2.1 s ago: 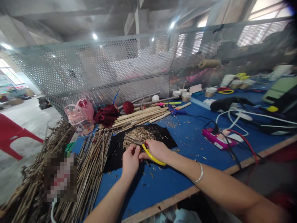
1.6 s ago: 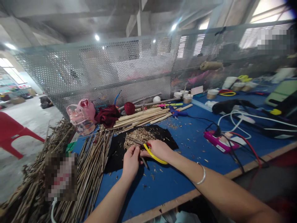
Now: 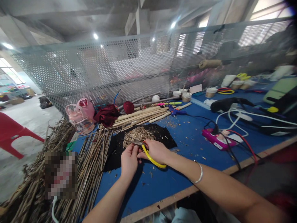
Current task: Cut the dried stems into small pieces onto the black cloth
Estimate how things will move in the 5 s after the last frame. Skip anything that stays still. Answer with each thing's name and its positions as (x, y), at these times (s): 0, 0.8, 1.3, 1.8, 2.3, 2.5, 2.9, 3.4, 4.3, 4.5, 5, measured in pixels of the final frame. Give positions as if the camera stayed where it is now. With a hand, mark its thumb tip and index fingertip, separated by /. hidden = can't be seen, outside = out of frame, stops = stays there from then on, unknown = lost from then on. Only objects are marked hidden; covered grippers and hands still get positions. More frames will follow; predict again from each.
yellow-handled scissors: (144, 147) (145, 145) (146, 143) (147, 141) (145, 143) (144, 145) (144, 146) (143, 147) (143, 148) (143, 148) (145, 145)
right hand: (138, 156)/(146, 147) (140, 150)/(147, 150) (143, 152)/(149, 148) (142, 147)/(150, 147) (142, 156)/(145, 142) (142, 161)/(145, 143) (140, 162)/(145, 145) (138, 156)/(146, 149) (138, 159)/(145, 147) (138, 158)/(146, 148) (139, 152)/(148, 149)

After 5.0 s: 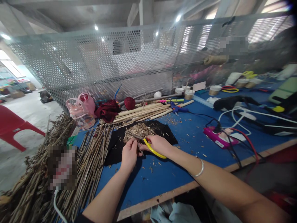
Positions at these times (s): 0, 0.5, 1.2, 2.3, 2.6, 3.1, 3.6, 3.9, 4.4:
left hand: (138, 139)/(140, 141) (141, 141)/(142, 141) (140, 142)/(141, 145) (138, 139)/(138, 139) (137, 139)/(139, 143) (136, 141)/(140, 147) stops
right hand: (140, 148)/(148, 145) (139, 149)/(148, 142) (140, 155)/(147, 140) (141, 146)/(149, 144) (141, 155)/(148, 141) (138, 153)/(147, 142) (140, 150)/(148, 144) stops

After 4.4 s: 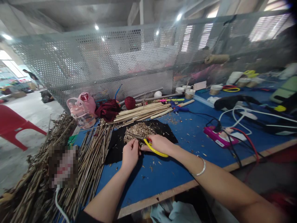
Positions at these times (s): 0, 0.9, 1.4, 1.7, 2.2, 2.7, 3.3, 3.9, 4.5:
yellow-handled scissors: (145, 141) (157, 123) (155, 124) (154, 125) (145, 137) (145, 139) stops
short dried stem bunch: (138, 146) (125, 135) (124, 131) (124, 129) (137, 140) (140, 143) (136, 144) (135, 143) (138, 144)
left hand: (138, 140)/(139, 148) (124, 135)/(127, 135) unknown
right hand: (141, 150)/(149, 144) (151, 125)/(155, 127) (152, 126)/(157, 128) (150, 129)/(155, 128) (142, 149)/(147, 134) (140, 151)/(146, 136) (140, 149)/(146, 137) (141, 144)/(149, 141) (142, 148)/(149, 138)

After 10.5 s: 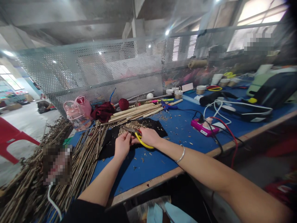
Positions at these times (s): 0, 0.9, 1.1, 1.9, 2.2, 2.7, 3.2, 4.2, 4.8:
left hand: (132, 133)/(134, 136) (132, 132)/(132, 132) (132, 132)/(132, 132) (131, 132)/(132, 134) (129, 131)/(129, 133) (131, 132)/(133, 134) (132, 133)/(134, 135) (130, 132)/(129, 131) (131, 133)/(133, 138)

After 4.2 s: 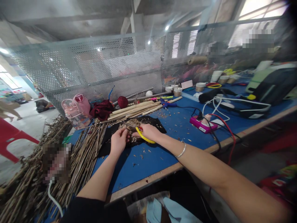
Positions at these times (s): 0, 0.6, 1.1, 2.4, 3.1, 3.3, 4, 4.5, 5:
short dried stem bunch: (126, 132) (128, 134) (126, 132) (127, 134) (120, 129) (121, 129) (127, 133) stops
left hand: (128, 130)/(129, 129) (130, 131)/(132, 135) (128, 129)/(129, 130) (129, 131)/(130, 135) (121, 128)/(123, 128) (122, 128)/(124, 127) (129, 130)/(131, 131) (127, 130)/(130, 134) (128, 131)/(129, 136)
right hand: (133, 136)/(141, 132) (132, 139)/(139, 130) (132, 138)/(139, 129) (131, 140)/(139, 132) (134, 139)/(140, 132) (133, 137)/(140, 129) (131, 140)/(137, 130) stops

